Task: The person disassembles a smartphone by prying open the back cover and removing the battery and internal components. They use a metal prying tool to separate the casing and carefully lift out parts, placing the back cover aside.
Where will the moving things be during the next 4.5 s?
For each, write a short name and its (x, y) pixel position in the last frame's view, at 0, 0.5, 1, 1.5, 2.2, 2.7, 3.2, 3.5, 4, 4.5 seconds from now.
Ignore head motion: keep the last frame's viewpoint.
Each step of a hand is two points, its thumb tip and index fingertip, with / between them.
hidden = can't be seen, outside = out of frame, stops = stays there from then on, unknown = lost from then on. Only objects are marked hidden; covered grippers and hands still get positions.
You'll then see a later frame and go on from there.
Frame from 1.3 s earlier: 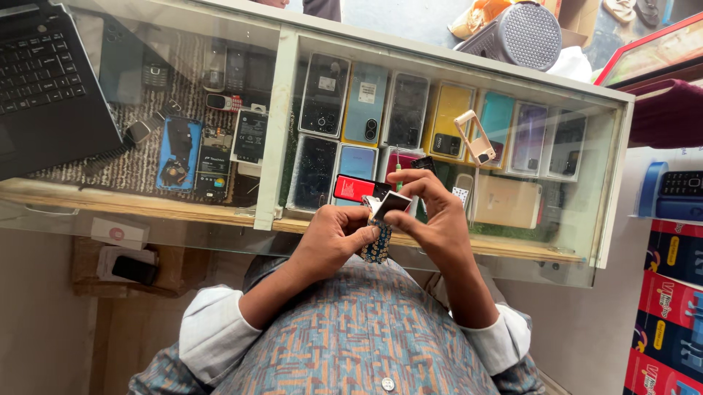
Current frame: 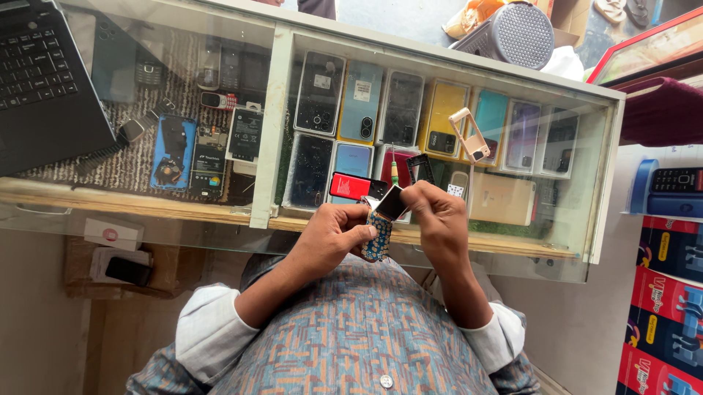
keypad phone circuit board with screen: (380, 223) (377, 222) (377, 222) (367, 226) (357, 236) (359, 240) stops
left hand: (374, 229)/(385, 228) (351, 201)/(374, 219) (365, 220)/(379, 224) (363, 219)/(375, 225) (370, 239)/(375, 242) (373, 244)/(378, 246) (369, 240)/(374, 246) (375, 242)/(378, 247) stops
right hand: (404, 192)/(396, 202) (377, 229)/(383, 214) (414, 213)/(403, 215) (401, 213)/(400, 209) (378, 243)/(380, 238) (381, 244)/(383, 240) (379, 252)/(378, 244) (382, 245)/(383, 242) (397, 237)/(396, 233) (380, 244)/(383, 228)

